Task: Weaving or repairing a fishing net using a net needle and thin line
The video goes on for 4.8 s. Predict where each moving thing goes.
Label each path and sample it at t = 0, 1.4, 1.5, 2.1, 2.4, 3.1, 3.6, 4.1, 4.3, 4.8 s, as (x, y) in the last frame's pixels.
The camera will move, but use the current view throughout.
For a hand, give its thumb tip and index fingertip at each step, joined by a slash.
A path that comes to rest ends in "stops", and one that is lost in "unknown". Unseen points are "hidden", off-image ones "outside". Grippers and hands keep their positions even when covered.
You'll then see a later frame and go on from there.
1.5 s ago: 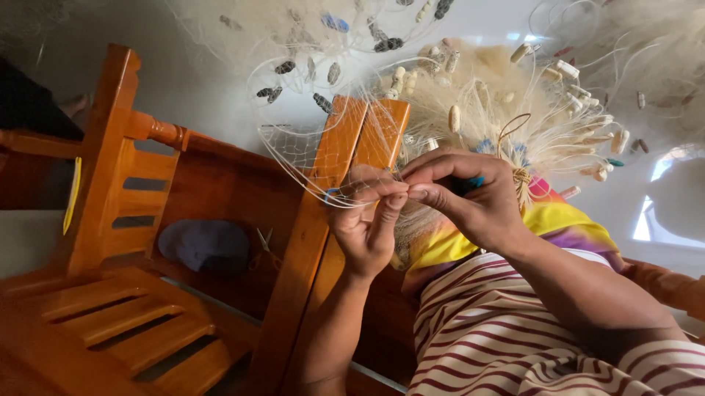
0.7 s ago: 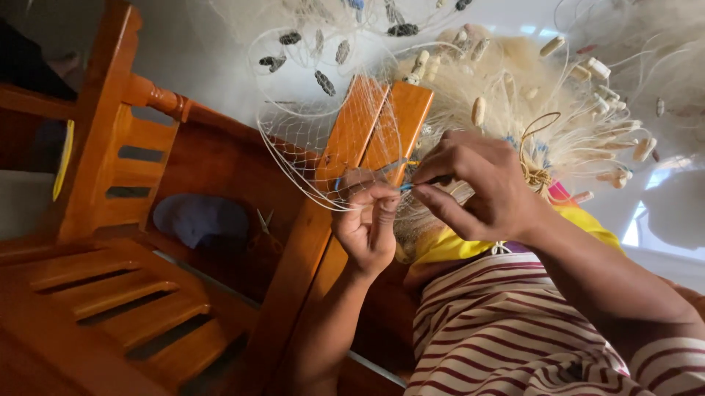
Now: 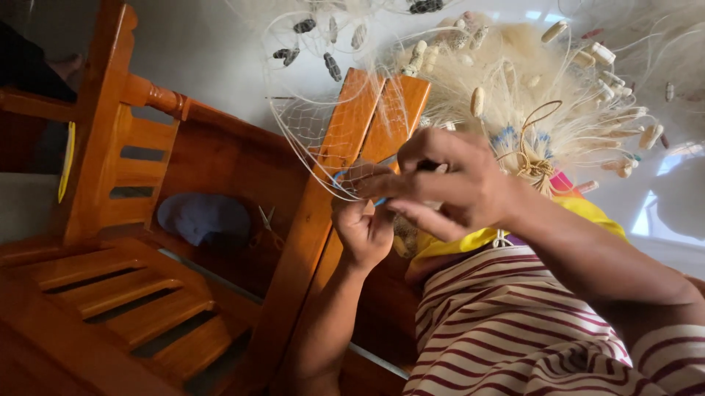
blue net needle: (394, 196) (597, 228) (544, 234) (443, 240) (454, 243) (415, 201) (389, 173) (383, 180) (404, 196) (401, 187)
translucent fishing net with dark sinkers: (328, 137) (318, 133) (318, 136) (331, 141) (330, 143) (318, 153) (317, 151) (315, 145) (313, 150) (327, 145)
left hand: (398, 199)/(394, 181) (382, 180)/(381, 174) (382, 181)/(380, 176) (401, 200)/(406, 199) (405, 199)/(413, 198) (371, 192)/(381, 195) (356, 185)/(368, 190) (358, 192)/(376, 190) (367, 195)/(383, 192) (375, 185)/(389, 193)
right hand: (393, 201)/(383, 188) (519, 166)/(586, 174) (492, 235)/(528, 239) (416, 250)/(409, 262) (418, 254)/(410, 266) (467, 153)/(436, 135) (388, 167)/(388, 160) (372, 204)/(360, 196) (348, 259)/(348, 280) (395, 200)/(394, 170)

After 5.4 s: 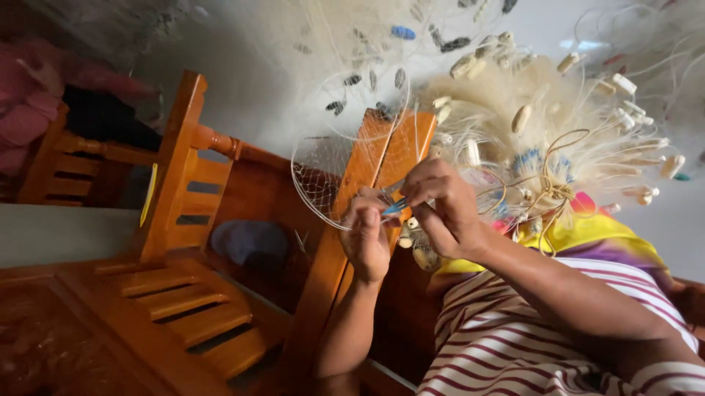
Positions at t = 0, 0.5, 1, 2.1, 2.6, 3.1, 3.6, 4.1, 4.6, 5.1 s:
blue net needle: (401, 204) (375, 205) (418, 336) (409, 287) (423, 288) (429, 276) (425, 272) (427, 286) (416, 291) (417, 296)
left hand: (372, 212)/(386, 217) (365, 207)/(376, 199) (356, 204)/(375, 203) (373, 197)/(376, 196) (381, 195)/(385, 198) (384, 194)/(386, 198) (370, 195)/(374, 197) (376, 199)/(378, 204) (386, 204)/(387, 211) (393, 214)/(392, 226)
right hand: (415, 202)/(410, 204) (372, 211)/(369, 198) (406, 332)/(415, 329) (402, 275)/(389, 261) (417, 277)/(399, 264) (428, 268)/(410, 254) (423, 265)/(409, 249) (426, 280)/(402, 261) (411, 277)/(395, 263) (413, 280)/(395, 270)

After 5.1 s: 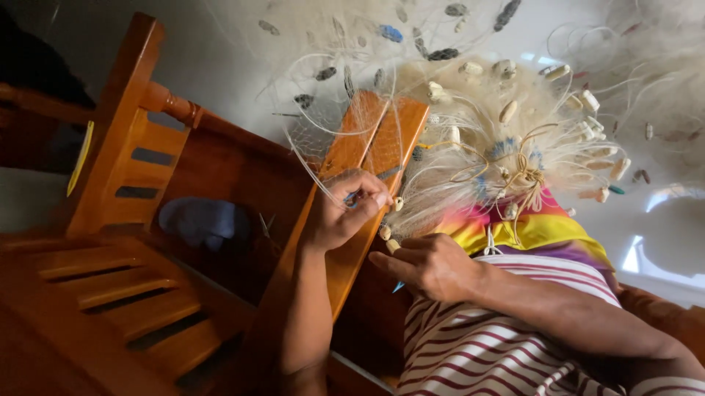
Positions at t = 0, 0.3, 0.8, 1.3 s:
blue net needle: (400, 285) (405, 294) (451, 251) hidden
translucent fishing net with dark sinkers: (342, 141) (329, 146) (326, 146) (338, 138)
left hand: (380, 196)/(376, 209) (370, 193)/(376, 199) (345, 195)/(364, 194) (371, 209)/(361, 207)
right hand: (397, 268)/(376, 257) (395, 277)/(374, 260) (414, 255)/(402, 251) (471, 178)/(447, 143)

